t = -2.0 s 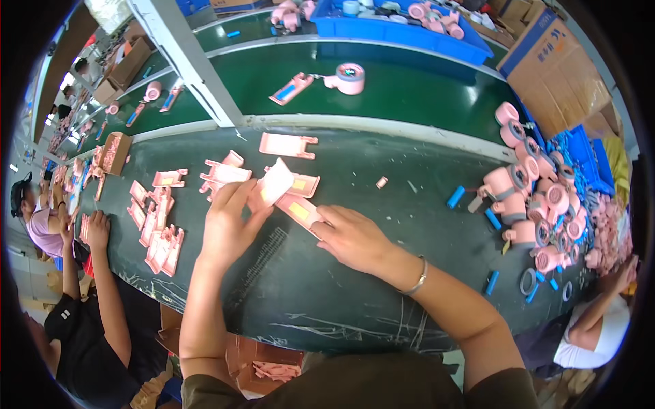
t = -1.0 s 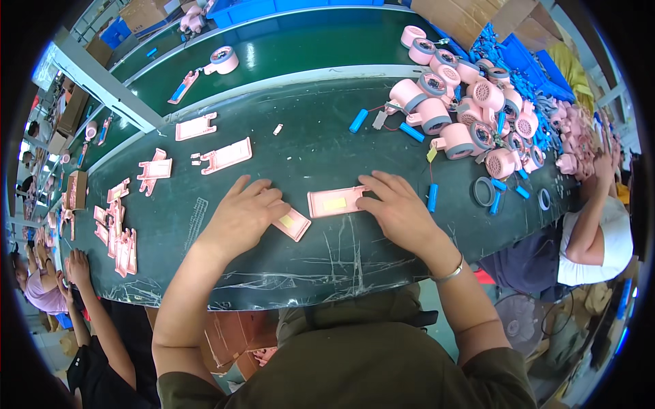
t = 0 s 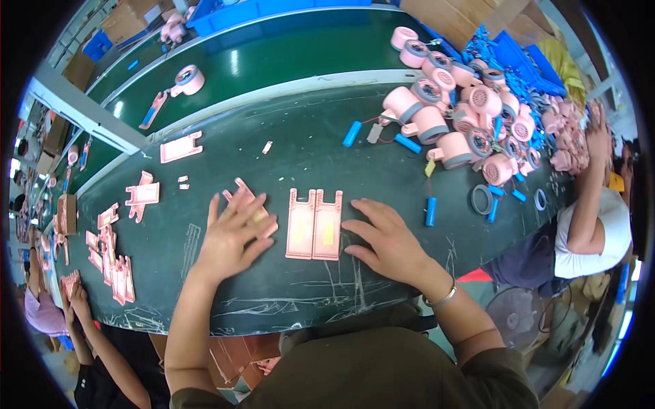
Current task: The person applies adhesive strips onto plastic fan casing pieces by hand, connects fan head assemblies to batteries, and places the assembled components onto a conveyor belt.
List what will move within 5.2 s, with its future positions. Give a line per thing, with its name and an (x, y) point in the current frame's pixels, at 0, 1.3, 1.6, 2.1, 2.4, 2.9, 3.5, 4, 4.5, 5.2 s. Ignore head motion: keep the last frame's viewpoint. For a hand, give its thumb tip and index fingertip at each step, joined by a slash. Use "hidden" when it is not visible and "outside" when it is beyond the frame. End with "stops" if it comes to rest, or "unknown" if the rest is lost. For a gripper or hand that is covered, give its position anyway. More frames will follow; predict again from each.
pink plastic casing piece: (255, 212) hidden hidden hidden hidden hidden hidden (270, 229) stops
left hand: (263, 239)/(264, 213) (299, 250)/(305, 196) (301, 252)/(303, 191) (303, 257)/(298, 186) (305, 259)/(302, 188) (304, 259)/(303, 189) (317, 259)/(305, 190) (293, 246)/(311, 229) (194, 286)/(195, 275) (176, 334)/(168, 334)
right hand: (352, 248)/(348, 224) (308, 245)/(309, 236) (303, 248)/(304, 235) (305, 238)/(304, 225) (302, 241)/(298, 224) (300, 248)/(292, 228) (332, 216)/(336, 208) (314, 257)/(312, 244) (346, 271)/(333, 252) (348, 269)/(340, 263)

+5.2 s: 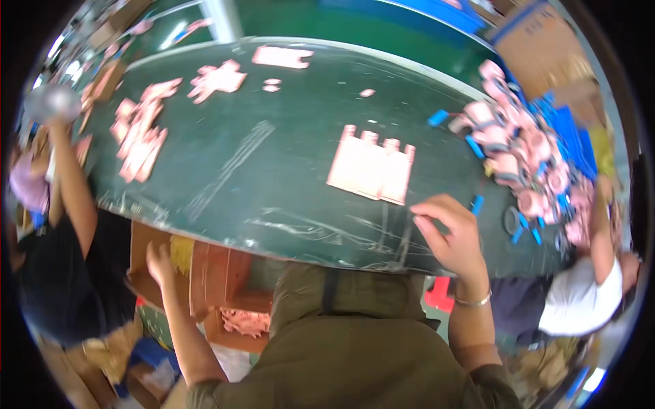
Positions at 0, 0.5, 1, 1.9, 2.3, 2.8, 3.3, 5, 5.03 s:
left hand: (161, 244)/(151, 240) (344, 209)/(348, 193) (355, 207)/(359, 194) (335, 199)/(335, 194) (342, 195)/(342, 182) (119, 234)/(128, 225) (171, 149)/(166, 133) (311, 196)/(317, 189) (311, 196)/(317, 189)
right hand: (418, 219)/(417, 209) (375, 185)/(378, 183) (400, 145)/(402, 142) (350, 185)/(352, 184) (377, 141)/(379, 135) (377, 197)/(372, 181) (384, 201)/(380, 190) (326, 180)/(329, 176) (326, 181)/(329, 177)

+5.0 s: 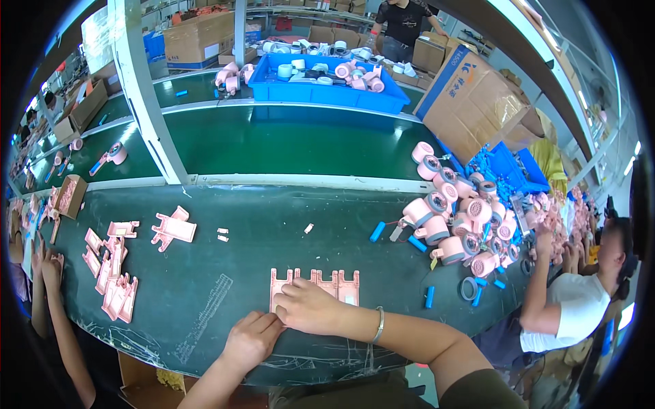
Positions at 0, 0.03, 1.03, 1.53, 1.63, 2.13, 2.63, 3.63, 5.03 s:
pink plastic casing piece: (174, 222) (174, 222) (174, 222) (174, 222) (174, 222) (174, 222) (174, 222) (240, 277) (253, 292)
pink plastic casing piece: (177, 229) (177, 229) (177, 229) (177, 229) (177, 229) (177, 229) (177, 229) (192, 295) (230, 288)
left hand: (277, 328)/(281, 322) (278, 329)/(281, 322) (279, 330)/(280, 327) (283, 328)/(281, 326) (284, 326)/(282, 325) (271, 322)/(286, 309) (126, 375)/(117, 370) (187, 298)/(192, 284) (243, 326)/(241, 318)
right hand: (287, 313)/(288, 309) (287, 313)/(289, 309) (285, 316)/(286, 311) (283, 315)/(286, 310) (283, 312)/(285, 307) (285, 331)/(285, 327) (231, 285)/(226, 276) (249, 300)/(256, 288) (256, 272)/(257, 269)

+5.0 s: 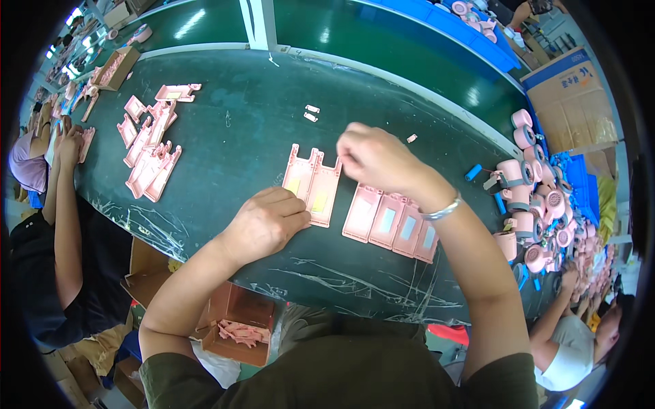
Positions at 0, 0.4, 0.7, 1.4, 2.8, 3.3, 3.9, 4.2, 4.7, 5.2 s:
pink plastic casing piece: (177, 93) (177, 93) (177, 93) (177, 93) (177, 93) (177, 93) (192, 89) (176, 78) (236, 184) (295, 176)
left hand: (303, 226)/(305, 216) (302, 227)/(304, 220) (314, 224)/(318, 216) (296, 215)/(292, 205) unknown
right hand: (342, 166)/(344, 164) (318, 211)/(320, 207) (355, 161)/(357, 163) (324, 195)/(323, 194) (512, 351)/(497, 348) unknown

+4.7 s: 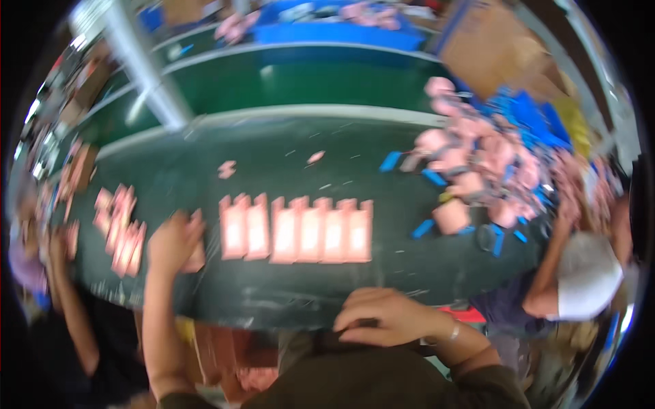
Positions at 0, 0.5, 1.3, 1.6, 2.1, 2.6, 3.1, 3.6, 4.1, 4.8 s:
pink plastic casing piece: (193, 245) (226, 227) stops
pink plastic casing piece: (135, 251) (135, 251) (135, 251) (135, 251) (135, 251) (135, 251) (135, 251) (135, 251) (178, 261) (194, 255)
pink plastic casing piece: (124, 248) (124, 248) (124, 248) (124, 248) (124, 248) (124, 248) (124, 248) (124, 248) (164, 257) (178, 250)
left hand: (205, 225)/(190, 225) (218, 245)/(203, 226) (225, 263)/(227, 253) (221, 264)/(225, 253) (211, 259)/(213, 254) (218, 252)/(220, 247) (207, 294)/(207, 287) (132, 288)/(120, 279) (170, 266)/(167, 257) (194, 267)/(182, 251)
right hand: (344, 336)/(342, 327) (315, 284)/(316, 279) (257, 219)/(249, 207) (236, 244)/(238, 242) (218, 248)/(219, 243) (217, 204)/(218, 201) (245, 283)/(232, 272) (313, 272)/(301, 263) (328, 282)/(320, 272) (331, 286)/(325, 275)

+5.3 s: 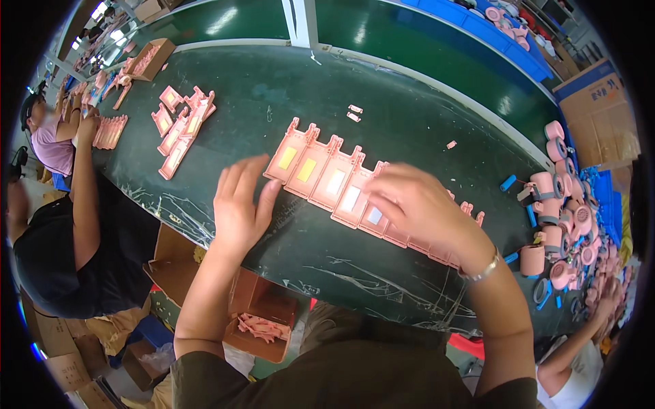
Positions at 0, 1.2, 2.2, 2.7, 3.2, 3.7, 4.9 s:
pink fan head assembly: (532, 260) (532, 260) (532, 260) (532, 260) (532, 260) (527, 253) (496, 333)
left hand: (278, 182)/(270, 159) (273, 165)/(298, 159) (282, 192)/(277, 180) (183, 233)/(203, 221) (148, 235)/(148, 236) (218, 183)/(222, 167) (443, 342)/(457, 331)
right hand: (371, 200)/(369, 195) (287, 201)/(293, 194) (293, 117)/(297, 118) (265, 274)/(256, 250) unknown

